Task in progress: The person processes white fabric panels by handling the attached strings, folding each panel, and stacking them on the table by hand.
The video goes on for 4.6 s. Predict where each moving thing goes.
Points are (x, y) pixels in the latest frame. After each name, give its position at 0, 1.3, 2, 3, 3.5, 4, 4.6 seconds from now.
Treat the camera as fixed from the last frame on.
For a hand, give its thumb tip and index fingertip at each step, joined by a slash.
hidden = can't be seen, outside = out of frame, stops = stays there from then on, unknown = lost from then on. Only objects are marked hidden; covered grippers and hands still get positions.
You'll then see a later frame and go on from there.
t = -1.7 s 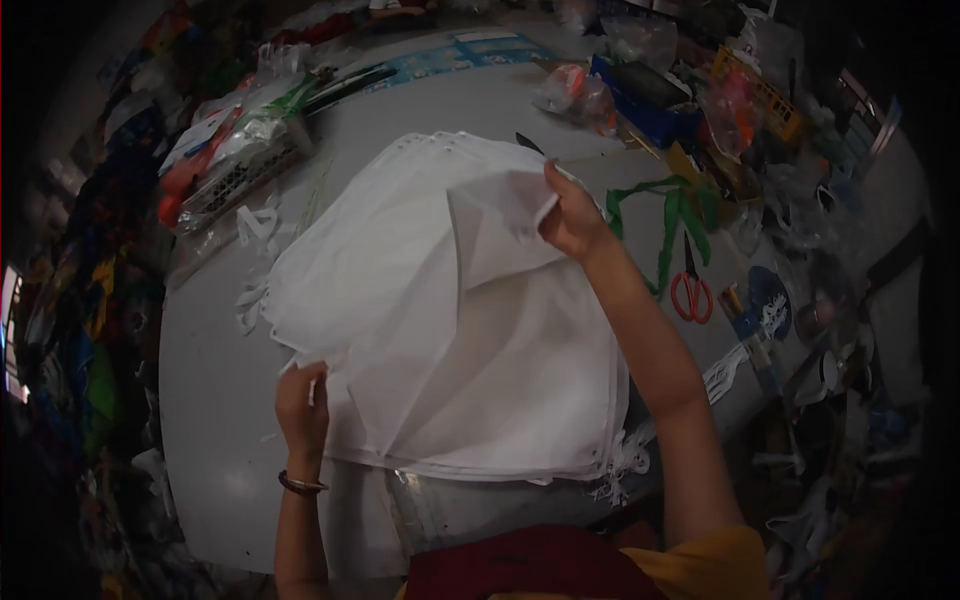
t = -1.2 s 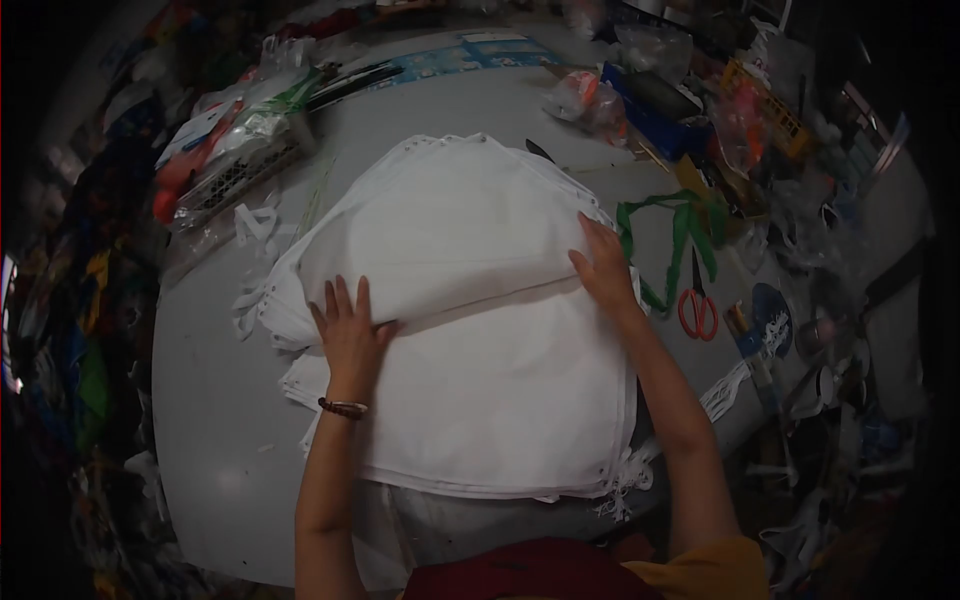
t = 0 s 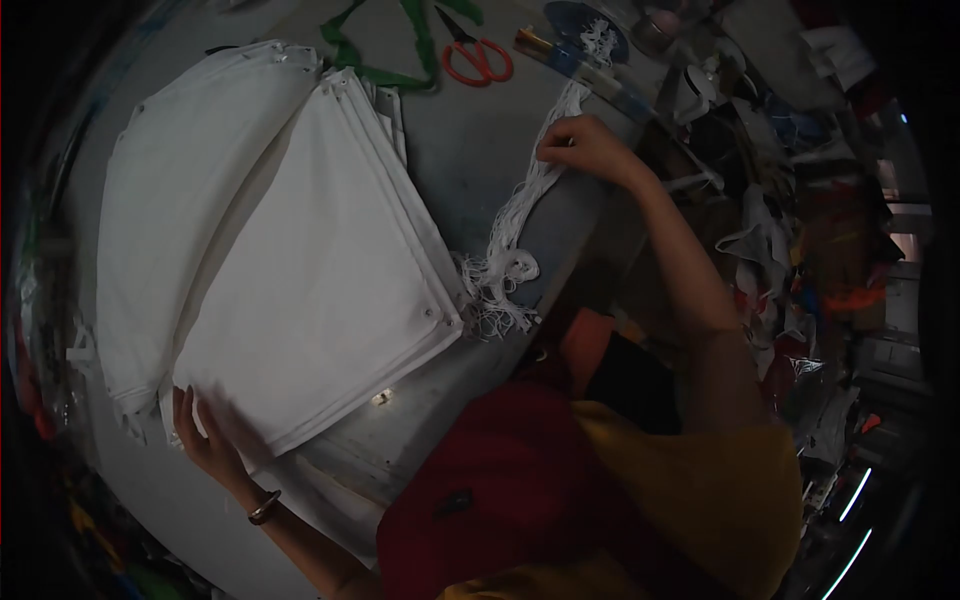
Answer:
white fabric panel: (315, 277) (315, 277) (315, 277) (315, 277) (315, 277) (315, 277) (296, 301)
thin white string: (543, 154) (450, 218) (390, 317) (305, 270) (353, 294) (426, 132) (430, 42)
left hand: (199, 403)/(187, 389) (206, 483)/(242, 478) (230, 462)/(246, 480) (222, 398)/(230, 390) (356, 314)/(352, 312) (455, 417)/(443, 413) (367, 354)/(359, 350)
right hand: (541, 153)/(545, 150) (336, 373)/(316, 363) (607, 95)/(611, 84) (468, 109)/(463, 133) (371, 272)/(344, 262) (457, 56)/(440, 47) (433, 9)/(431, 2)

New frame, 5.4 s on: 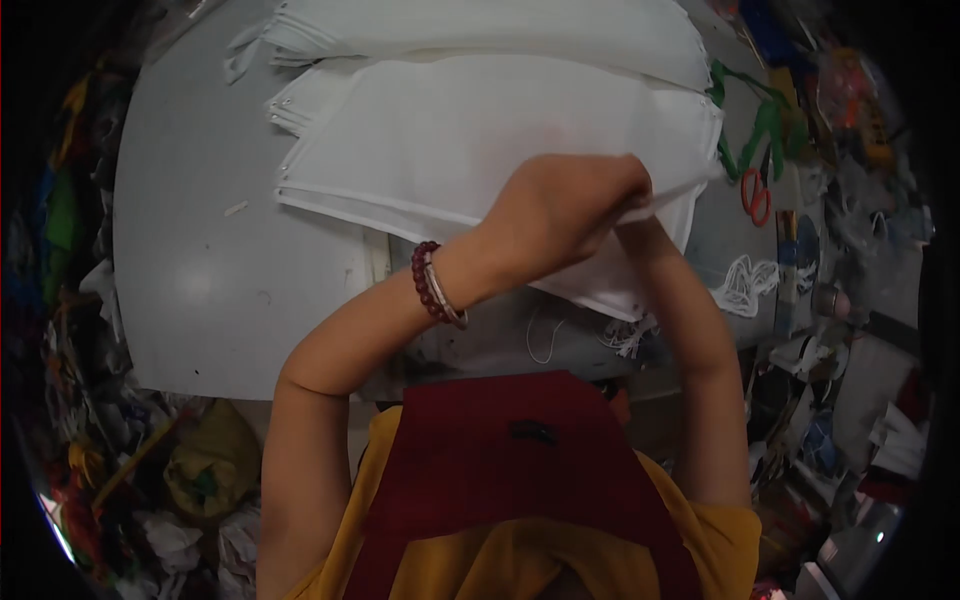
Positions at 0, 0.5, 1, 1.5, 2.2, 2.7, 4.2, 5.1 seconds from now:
white fabric panel: (502, 142) (505, 151) (500, 153) (500, 150) (508, 167) (518, 172) (526, 164) (532, 159)
thin white string: hidden hidden (413, 105) (390, 101) (347, 134) (645, 106) (527, 121) (527, 118)
left hand: (630, 198)/(636, 189) (409, 122)/(409, 112) (405, 117)/(411, 106) (372, 97)/(377, 99) (168, 164)/(182, 174) (659, 107)/(650, 98) (645, 99)/(642, 91) (637, 99)/(633, 96)
right hand: (552, 188)/(534, 176) (582, 239)/(567, 205) (579, 247)/(561, 207) (580, 244)/(572, 212) (691, 131)/(686, 123) (675, 114)/(664, 106) (659, 119)/(648, 107) (664, 120)/(651, 114)

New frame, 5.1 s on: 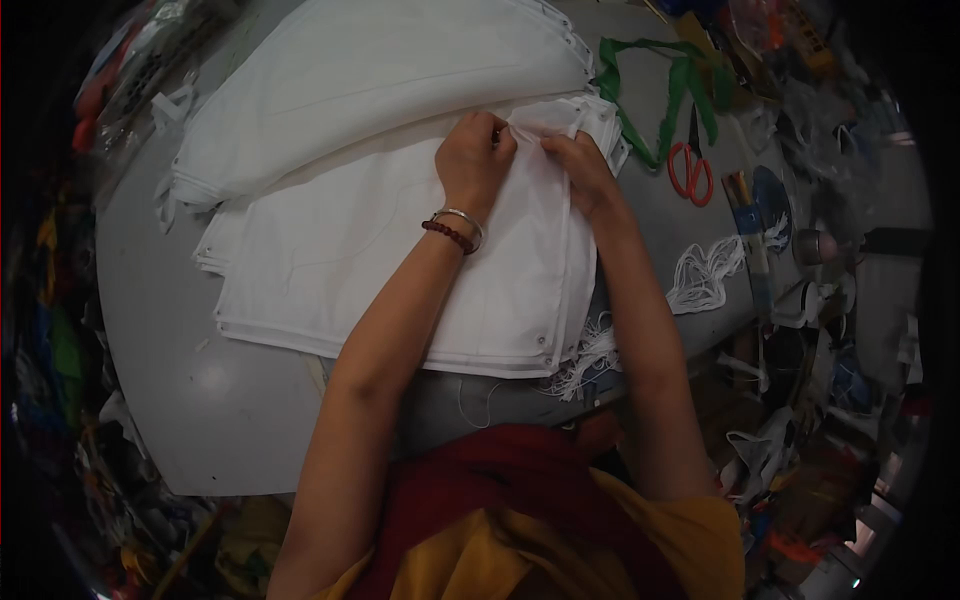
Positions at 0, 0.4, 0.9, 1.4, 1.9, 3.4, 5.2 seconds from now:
white fabric panel: (413, 243) (418, 240) (333, 94) (363, 171) (335, 95) stops
white fabric panel: hidden hidden (419, 248) (419, 248) (419, 248) (419, 248) (414, 218)
left hand: (504, 132)/(498, 131) (314, 273)/(304, 263) (184, 217)/(192, 211) (194, 165)/(185, 158) (390, 361)/(396, 329) (197, 338)/(209, 337) (449, 348)/(446, 337)
right hand: (543, 141)/(532, 137) (553, 152)/(539, 154) (434, 3)/(414, 18) (487, 149)/(479, 156) (495, 395)/(491, 392) (617, 340)/(615, 338) (544, 377)/(535, 344)

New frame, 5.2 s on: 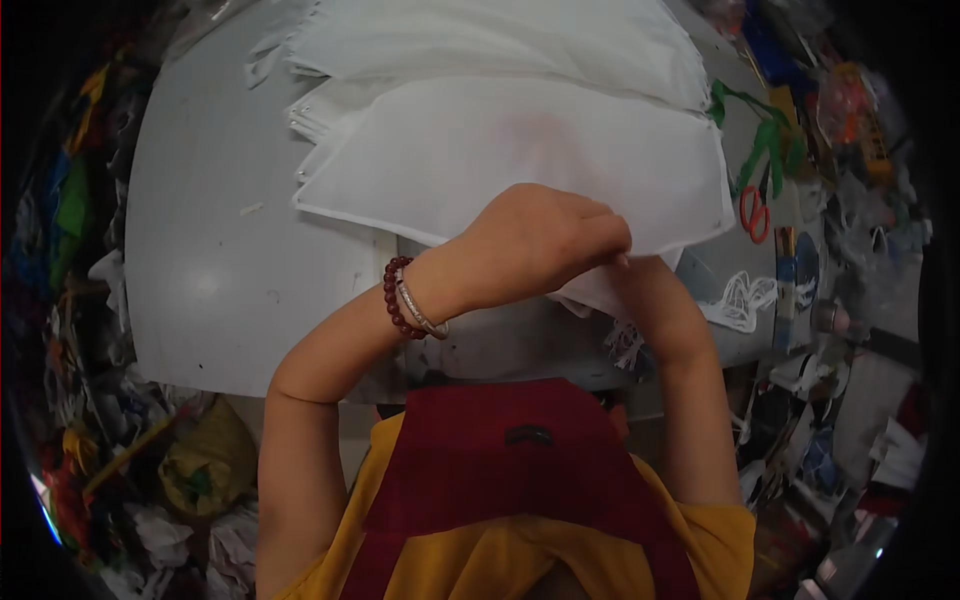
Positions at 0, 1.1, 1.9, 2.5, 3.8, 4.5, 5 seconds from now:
white fabric panel: (518, 162) (517, 185) (510, 184) (554, 182) (541, 182) (564, 184) (576, 180)
thin white string: hidden (431, 144) (308, 192) (645, 109) (507, 125) (562, 141) (516, 150)
left hand: (606, 253)/(610, 241) (421, 154)/(422, 146) (166, 240)/(175, 255) (652, 97)/(647, 97) (647, 135)/(646, 136) (527, 173)/(529, 169) (526, 236)/(526, 219)
right hand: (634, 326)/(638, 292) (585, 294)/(583, 271) (616, 160)/(607, 144) (682, 148)/(673, 140) (675, 153)/(655, 144) (691, 152)/(680, 143) (614, 173)/(627, 178)

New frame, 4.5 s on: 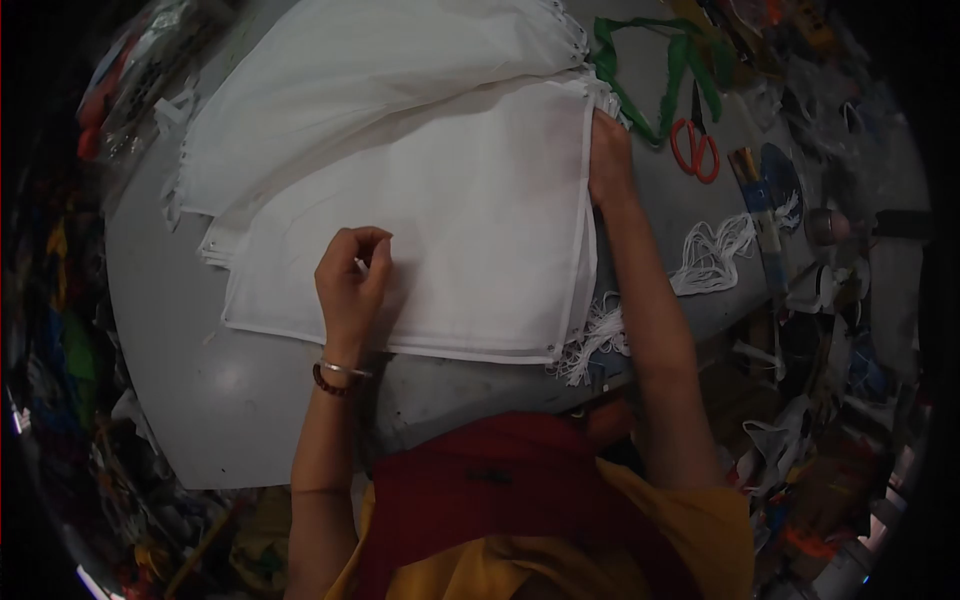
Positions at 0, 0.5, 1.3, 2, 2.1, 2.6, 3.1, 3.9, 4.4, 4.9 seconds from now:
white fabric panel: (427, 232) (435, 225) (435, 225) (423, 224) (401, 223) (267, 118) (227, 73) stops
stack of white fabric panels: (427, 247) (427, 247) (427, 247) (427, 247) (427, 247) (427, 247) (427, 247) (395, 132) (400, 90) (395, 130)
thin white string: (413, 187) (369, 221) hidden hidden hidden hidden hidden hidden hidden hidden
left hand: (383, 242)/(382, 238) (411, 299)/(404, 284) (430, 315)/(418, 287) (293, 338)/(289, 290) (285, 329)/(282, 285) (165, 191)/(154, 187) (272, 358)/(294, 344) (223, 209)/(247, 169) (263, 161)/(285, 133) (236, 172)/(248, 159)
right hand: (575, 120)/(560, 115) (493, 187)/(512, 184) (606, 163)/(595, 156) (550, 154)/(535, 142) (540, 104)/(515, 101) outside (385, 135)/(347, 130) (353, 105)/(312, 89) (342, 103)/(339, 65) (328, 152)/(318, 141)

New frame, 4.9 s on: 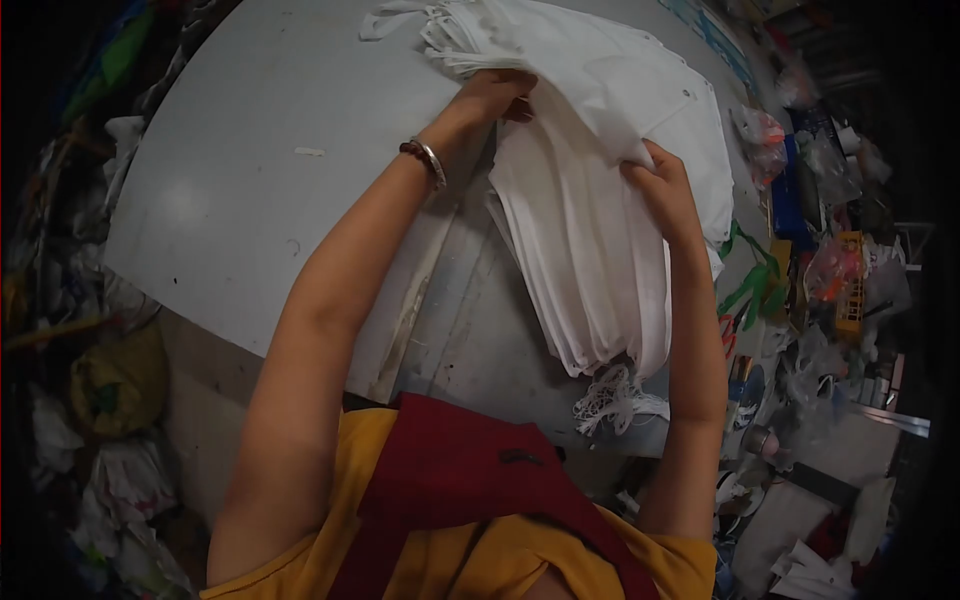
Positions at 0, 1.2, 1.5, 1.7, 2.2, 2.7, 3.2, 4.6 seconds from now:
stack of white fabric panels: (593, 172) (613, 155) (611, 149) (595, 146) (576, 154) (562, 240) (540, 244) (528, 233)
left hand: (531, 86)/(531, 85) (606, 152)/(604, 143) (608, 158)/(615, 143) (580, 129)/(577, 124) (535, 86)/(539, 72) (435, 79)/(451, 89) (413, 49)/(413, 32) (581, 290)/(606, 265)
right hand: (626, 169)/(612, 149) (652, 156)/(647, 138) (655, 146)/(648, 122) (649, 153)/(639, 120) (652, 180)/(637, 146) (501, 303)/(495, 233) (542, 264)/(551, 214) (668, 414)/(668, 413)

